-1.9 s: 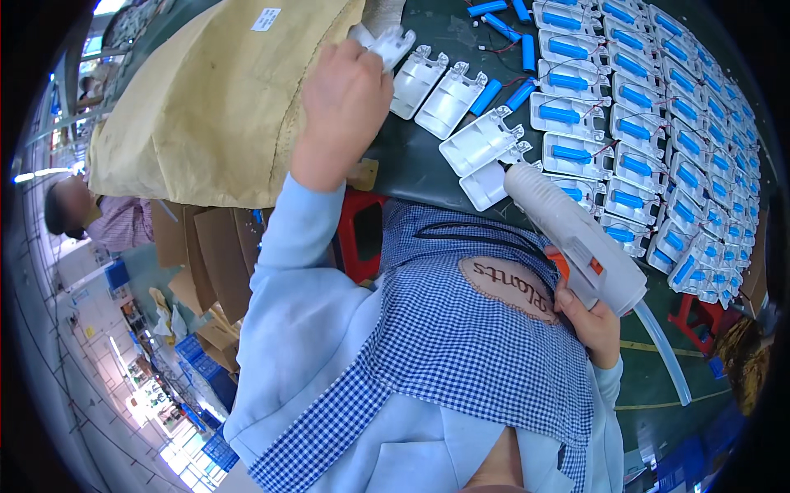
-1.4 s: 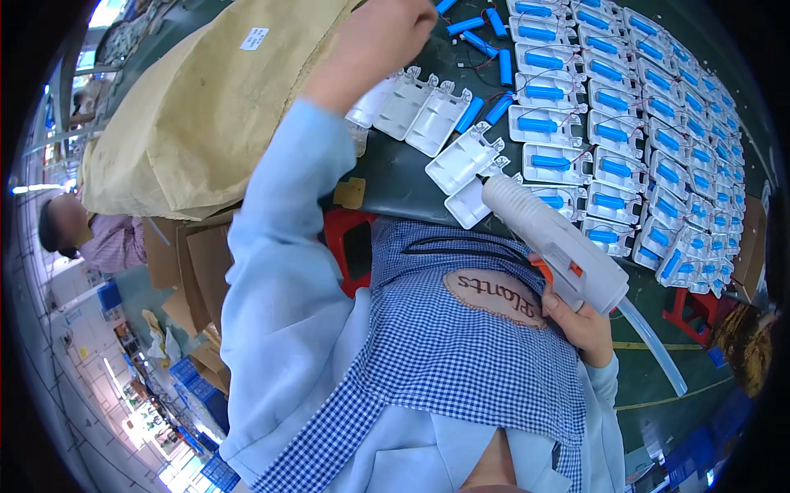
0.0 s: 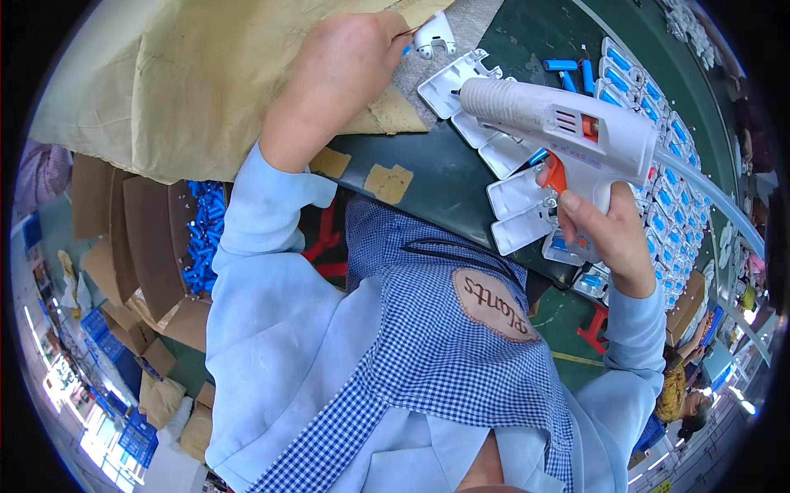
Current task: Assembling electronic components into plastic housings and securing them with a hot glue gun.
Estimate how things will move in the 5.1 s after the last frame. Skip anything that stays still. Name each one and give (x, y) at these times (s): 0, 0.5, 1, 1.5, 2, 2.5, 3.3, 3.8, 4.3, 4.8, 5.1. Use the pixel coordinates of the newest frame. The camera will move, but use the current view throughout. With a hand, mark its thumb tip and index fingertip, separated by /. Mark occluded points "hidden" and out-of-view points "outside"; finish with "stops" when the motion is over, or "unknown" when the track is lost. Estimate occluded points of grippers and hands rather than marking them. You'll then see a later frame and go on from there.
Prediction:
white hot glue gun: (568, 133) (571, 138) (590, 142) (576, 125) (582, 145) (592, 178) (590, 169) (586, 172) (585, 171) (588, 175) (591, 183)
blue battery with wire: (406, 51) (460, 82) stops
blue battery with wire: (560, 65) (560, 65) (560, 65) (560, 65) (566, 64) (461, 46) (438, 201) (434, 195) (455, 159) (481, 117) (480, 115)
left hand: (406, 41)/(398, 31) (476, 59)/(472, 47) (500, 12)/(493, 5) outside (557, 60)/(557, 47) (440, 65)/(456, 38) (443, 205)/(460, 170) (431, 206)/(443, 189) (437, 172)/(442, 161) (493, 93)/(499, 81) (496, 94)/(503, 87)
right hand: (563, 195)/(555, 175) (565, 203)/(550, 185) (577, 206)/(562, 183) (568, 185)/(551, 175) (570, 201)/(552, 185) (584, 238)/(566, 221) (578, 228)/(566, 216) (578, 228)/(564, 219) (577, 227)/(560, 214) (578, 234)/(561, 218) (582, 243)/(562, 220)

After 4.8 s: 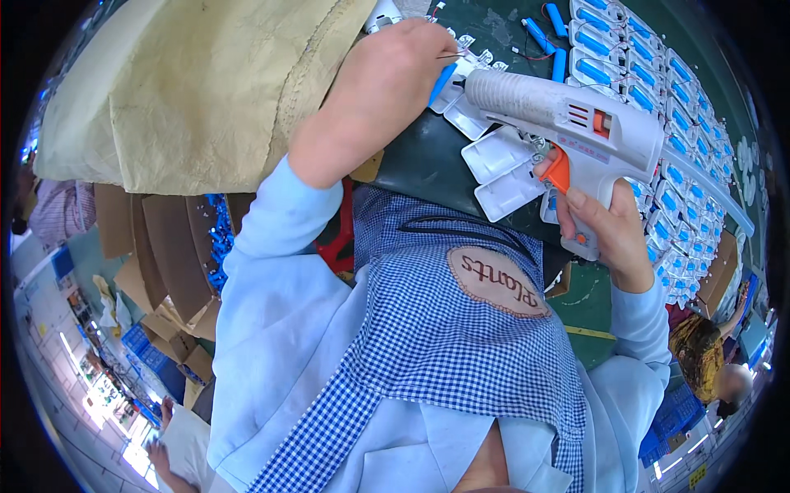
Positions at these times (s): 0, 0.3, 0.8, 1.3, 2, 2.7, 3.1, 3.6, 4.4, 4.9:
white hot glue gun: (573, 123) (578, 132) (570, 105) (570, 123) (576, 130) (583, 140) (584, 149) (576, 158) (587, 151) (587, 156)
blue battery with wire: (538, 36) (538, 36) (538, 36) (538, 36) (538, 36) hidden hidden hidden (409, 142) (450, 122)
left hand: (448, 57)/(452, 44) (461, 60)/(466, 51) (431, 18)/(431, 7) (508, 15)/(510, 15) outside outside outside outside (402, 150)/(415, 134) (456, 98)/(463, 89)
right hand: (571, 190)/(554, 176) (577, 200)/(556, 179) (567, 171)/(554, 156) (559, 184)/(552, 175) (568, 192)/(552, 174) (574, 205)/(565, 179) (578, 215)/(569, 181) (572, 220)/(564, 207) (580, 215)/(567, 202) (580, 219)/(569, 206)

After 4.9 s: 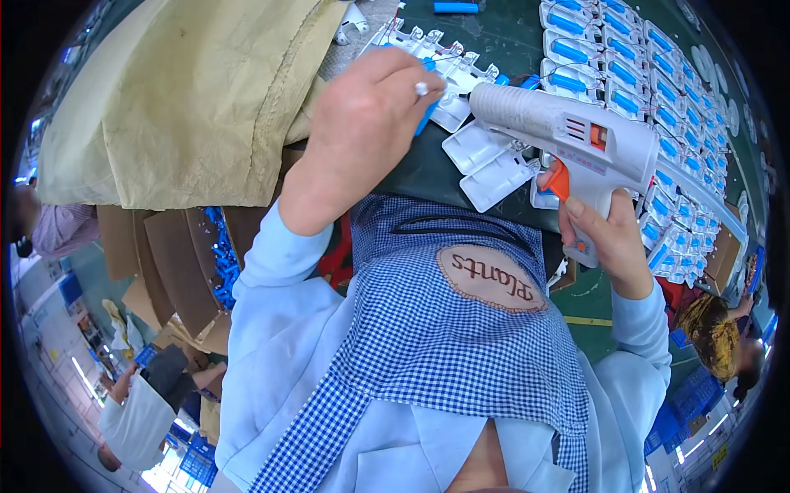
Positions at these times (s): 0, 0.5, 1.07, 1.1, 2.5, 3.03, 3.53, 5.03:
white hot glue gun: (570, 136) (574, 140) (578, 133) (578, 134) (583, 201) (580, 209) stops
blue battery with wire: (425, 117) (438, 107) (451, 97) stops
blue battery with wire: (456, 7) (456, 7) (459, 7) (457, 7) (410, 181) (450, 155) hidden (472, 141)
blue battery with wire: (495, 87) (495, 87) (495, 87) (495, 87) (495, 87) (495, 87) (495, 87) (386, 126)
blue battery with wire: (528, 83) (528, 83) (528, 83) (528, 83) (528, 83) (528, 83) (528, 83) (399, 111)
left hand: (428, 93)/(434, 83) (462, 59)/(462, 54) (448, 7)/(440, 0) (448, 7)/(439, 1) (395, 195)/(432, 178) (446, 153)/(458, 137) (479, 127)/(491, 122) (368, 96)/(383, 89)
right hand: (570, 200)/(559, 190) (571, 204)/(557, 184) (570, 198)/(561, 194) (570, 198)/(560, 194) (573, 258)/(562, 237) (566, 265)/(556, 240) (568, 273)/(562, 236) (567, 266)/(561, 230)

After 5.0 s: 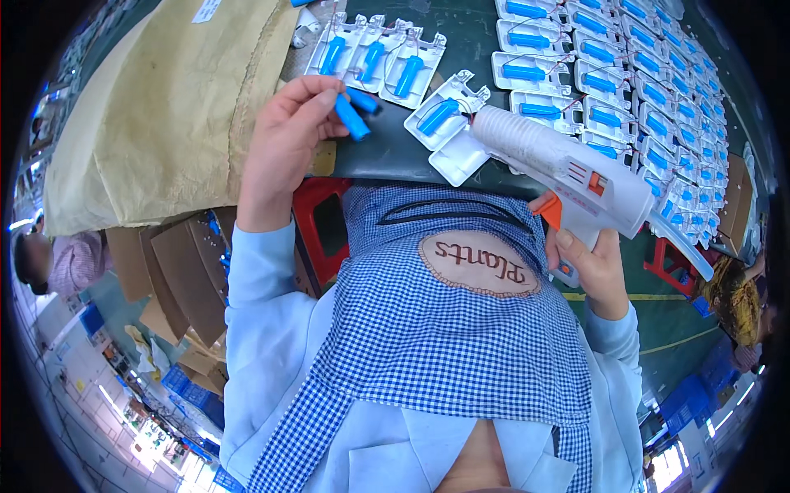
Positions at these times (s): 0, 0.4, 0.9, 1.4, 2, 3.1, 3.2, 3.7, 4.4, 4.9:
blue battery with wire: (351, 117) (310, 136) (269, 76) (269, 68) (268, 95) (267, 78) (267, 76) (290, 62) (298, 85) (298, 92)
blue battery with wire: (362, 101) (370, 52) (299, 82) (292, 78) stops
left hand: (326, 91)/(341, 83) (298, 105)/(316, 95) (252, 56)/(259, 49) (251, 42)/(258, 33) (258, 69)/(272, 53) (262, 58)/(288, 50) (263, 57)/(288, 47) (277, 38)/(290, 41) (272, 73)/(271, 76) (262, 67)/(265, 74)

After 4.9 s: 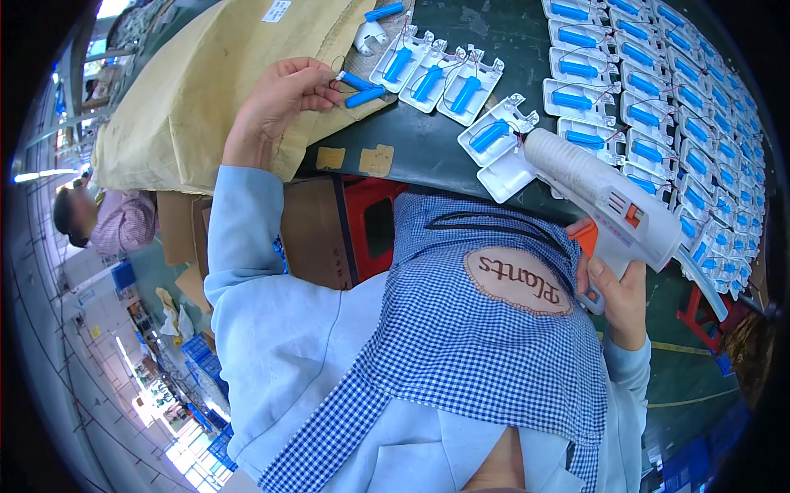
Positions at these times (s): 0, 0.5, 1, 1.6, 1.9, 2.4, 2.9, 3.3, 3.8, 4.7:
white hot glue gun: (606, 205) (607, 204) (609, 205) (619, 238) (597, 250) (603, 247) (602, 253) (607, 248) (610, 241) (583, 239)
white plastic housing: (507, 175) (507, 175) (507, 175) (507, 175) (507, 175) (507, 175) (507, 175) (507, 175) (507, 175) (500, 157)
blue battery with wire: (364, 96) (366, 93) (365, 85) (418, 142) (421, 142) (424, 145) (452, 152) (475, 159) (506, 168) (497, 162)
left hand: (332, 68)/(335, 75) (341, 80)/(338, 82) (335, 90)/(339, 82) (417, 142)/(410, 115) (423, 146)/(418, 118) (418, 131)/(414, 118) (511, 160)/(521, 158) (509, 153)/(516, 151) (469, 192)/(474, 187) (440, 167)/(460, 165)
right hand: (593, 257)/(585, 230) (593, 260)/(587, 230) (595, 262)/(591, 226) (600, 294)/(600, 262) (583, 303)/(585, 269) (586, 300)/(586, 268) (585, 304)/(589, 261) (588, 301)/(589, 263) (591, 289)/(587, 266) (569, 292)/(567, 257)

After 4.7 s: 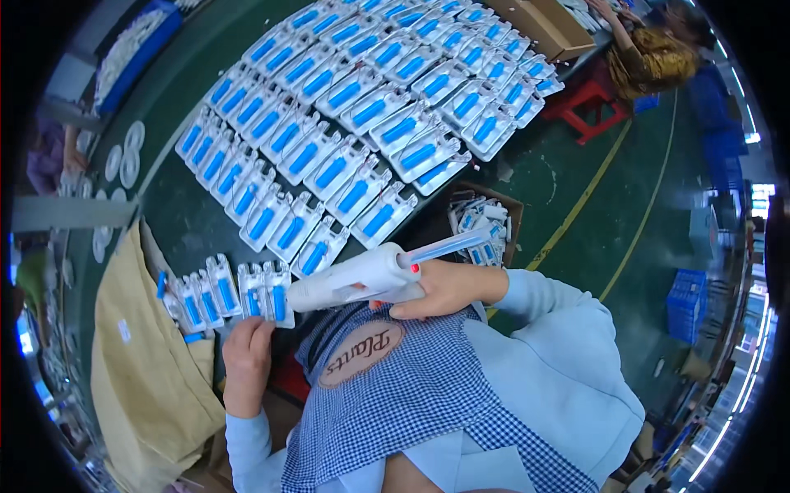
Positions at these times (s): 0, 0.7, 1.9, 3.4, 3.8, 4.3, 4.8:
white hot glue gun: (360, 279) (396, 249) (388, 255) (375, 257) (359, 268) (378, 258) (356, 235)
white plastic housing: (195, 306) hidden hidden (200, 297) (325, 64) hidden hidden
white plastic housing: (223, 290) hidden hidden (225, 278) (351, 72) hidden hidden
white plastic housing: (253, 296) (429, 2) hidden hidden hidden hidden hidden
white plastic housing: (279, 296) (453, 18) hidden hidden hidden hidden hidden
blue battery with wire: (193, 309) hidden hidden (205, 298) (328, 65) hidden hidden
blue battery with wire: (226, 293) hidden hidden (225, 286) (354, 73) hidden hidden
blue battery with wire: (253, 302) (431, 2) hidden hidden hidden hidden hidden
blue battery with wire: (279, 302) (456, 18) hidden hidden hidden hidden hidden
left hand: (266, 336)/(269, 326) (431, 23)/(433, 22) (526, 133)/(544, 103) (226, 317)/(224, 314) (320, 105)/(328, 92) (400, 29)/(399, 27) (184, 338)/(180, 325)
right hand: (392, 317)/(369, 298) (426, 289)/(397, 270) (412, 294)/(379, 275) (404, 301)/(378, 282) (391, 308)/(363, 291) (409, 301)/(380, 283) (388, 286)/(361, 268)

